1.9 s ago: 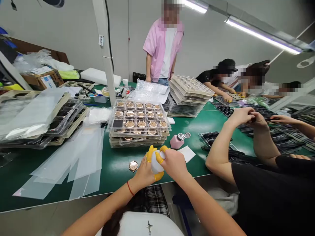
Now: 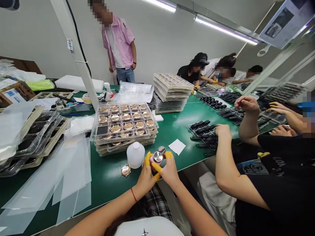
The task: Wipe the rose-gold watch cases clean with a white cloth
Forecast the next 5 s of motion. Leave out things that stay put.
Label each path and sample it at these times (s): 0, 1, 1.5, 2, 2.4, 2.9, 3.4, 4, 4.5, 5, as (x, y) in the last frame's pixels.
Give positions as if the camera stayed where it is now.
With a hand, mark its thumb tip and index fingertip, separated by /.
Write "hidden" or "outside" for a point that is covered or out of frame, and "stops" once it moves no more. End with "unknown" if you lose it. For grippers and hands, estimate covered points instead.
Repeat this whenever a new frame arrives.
translucent white plastic bottle: (135, 155) (135, 155) (135, 155) (135, 155) (135, 155) (135, 155) (128, 162) (113, 196) (124, 191) (108, 175)
small white bottle cap: (135, 146) (135, 146) (135, 146) (135, 146) (135, 146) (135, 146) hidden hidden (163, 153) (167, 161)
pink dispenser bottle: (156, 162) (153, 163) (152, 162) (148, 162) (148, 165) (147, 170) stops
metal pump top with flip lid: (158, 157) (158, 160) (154, 159) (152, 158) (150, 161) (149, 165) stops
left hand: (159, 171)/(150, 153) (156, 171)/(152, 159) (159, 168)/(152, 153) (155, 169)/(150, 154) (156, 172)/(153, 158) (141, 182)/(141, 165) unknown
right hand: (153, 162)/(159, 155) (150, 167)/(158, 163) (148, 161)/(151, 161) (148, 170)/(147, 156) (149, 167)/(149, 155) (152, 155)/(153, 141) (126, 153)/(129, 155) (99, 198)/(109, 189) (158, 159)/(154, 148) (161, 164)/(163, 153)

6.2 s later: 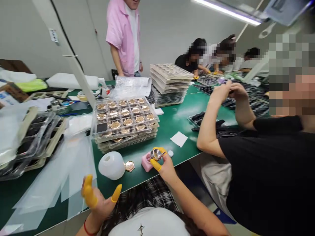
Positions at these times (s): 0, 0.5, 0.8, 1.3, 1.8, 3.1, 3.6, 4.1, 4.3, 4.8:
translucent white plastic bottle: (112, 166) (117, 160) (130, 160) (132, 159) (131, 157) stops
left hand: (122, 182)/(102, 181) (121, 165)/(113, 149) (125, 166)/(128, 150) (129, 164)/(131, 150) (130, 163)/(134, 149) (126, 162)/(134, 148) (126, 161)/(134, 148) (126, 161)/(134, 149) (125, 160)/(133, 149) (123, 160)/(134, 149)
right hand: (150, 160)/(152, 154) (152, 158)/(155, 146) (152, 158)/(153, 150) (152, 157)/(154, 150) stops

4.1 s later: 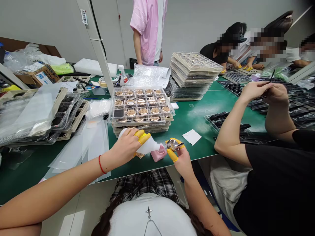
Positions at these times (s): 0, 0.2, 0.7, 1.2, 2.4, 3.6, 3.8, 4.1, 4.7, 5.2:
translucent white plastic bottle: (143, 144) (143, 144) (143, 143) (143, 143) (143, 144) (143, 144) (142, 145) (137, 145) (122, 154) (131, 173)
metal pump top with flip lid: (173, 144) (173, 144) (173, 145) (172, 145) (172, 145) (170, 145) (169, 146) (164, 147) (160, 147) (160, 147)
left hand: (138, 148)/(146, 138) (137, 147)/(146, 138) (136, 146)/(147, 138) (136, 146)/(146, 138) (136, 147)/(146, 138) (137, 149)/(146, 139) (137, 151)/(146, 138) (137, 154)/(138, 135) (127, 160)/(116, 144) (131, 184)/(136, 159)
right hand: (166, 149)/(169, 142) (166, 149)/(169, 143) (166, 150)/(168, 142) (166, 150)/(168, 144) (165, 150)/(168, 143) (164, 150)/(167, 145) (163, 151)/(166, 145) (159, 152)/(161, 144) (178, 149)/(179, 144) (147, 176)/(135, 172)

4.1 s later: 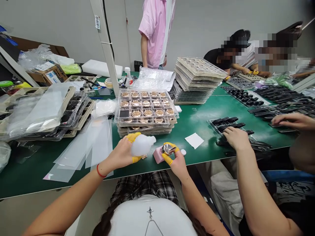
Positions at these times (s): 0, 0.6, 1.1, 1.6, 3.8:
translucent white plastic bottle: (142, 146) (126, 153) (137, 172) (126, 181) (107, 88)
left hand: (141, 155)/(142, 136) (131, 160)/(120, 143) (134, 183)/(141, 159) (112, 217)/(130, 169) (122, 133)/(121, 121)
right hand: (163, 153)/(165, 146) (181, 151)/(182, 146) (153, 176)/(142, 171) (124, 190)/(143, 181) (164, 160)/(167, 141)

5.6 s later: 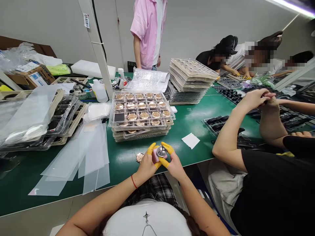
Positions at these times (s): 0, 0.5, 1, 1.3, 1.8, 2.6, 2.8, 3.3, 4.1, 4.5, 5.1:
pink dispenser bottle: (157, 155) (159, 156) (184, 130) (180, 121) stops
metal pump top with flip lid: (161, 152) (161, 151) (191, 124) (183, 116) stops
rose-gold watch case: (140, 157) (140, 157) (140, 157) (140, 157) (139, 157) (143, 162) (143, 164) (145, 164) (142, 150) (145, 149) (142, 147)
small white cloth: (190, 140) (190, 140) (190, 140) (190, 140) (186, 139) (182, 143) (182, 143) (182, 143) (182, 143) (184, 134) (190, 131)
left hand: (164, 160)/(158, 146) (162, 157)/(157, 145) (140, 166)/(136, 152) (141, 163)/(139, 154) (140, 161)/(140, 154) (144, 169)/(143, 156) (144, 172)/(144, 157) (144, 168)/(146, 164) (147, 150)/(145, 146) (148, 148)/(148, 146) (177, 140)/(176, 128)
right hand: (160, 159)/(162, 147) (156, 153)/(163, 147) (181, 129)/(188, 125) (178, 120)/(187, 116) (191, 143)/(190, 141) (161, 153)/(158, 151) (149, 163)/(145, 157) (147, 169)/(147, 165) (166, 142)/(163, 141) (185, 136)/(183, 136) (186, 111)/(184, 113)

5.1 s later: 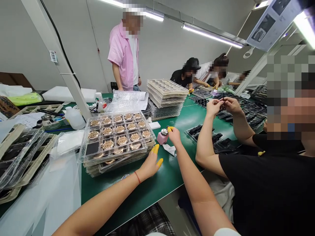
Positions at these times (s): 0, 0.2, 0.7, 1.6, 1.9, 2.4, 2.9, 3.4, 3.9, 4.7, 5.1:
small white cloth: (169, 149) (169, 149) (171, 149) (162, 135) (162, 136) (161, 139) (159, 139) (114, 173) (110, 170) (111, 171) (115, 168)
left hand: (161, 160)/(159, 146) (167, 147)/(158, 135) (167, 146)/(162, 138) (167, 146)/(162, 139) (167, 148)/(162, 138) (121, 189)/(125, 180) (126, 185)/(127, 179) (126, 176)/(128, 174) (126, 175)/(128, 175) (124, 177)/(125, 179) (126, 178)/(128, 179)
right hand: (167, 127)/(166, 128) (167, 127)/(165, 126) (174, 155)/(172, 152) (169, 142)/(163, 139) (168, 141)/(162, 138) (167, 141)/(164, 139) (169, 138)/(168, 136) (121, 174)/(120, 173) (125, 172)/(122, 176) (123, 172)/(124, 171) (126, 166)/(126, 166)

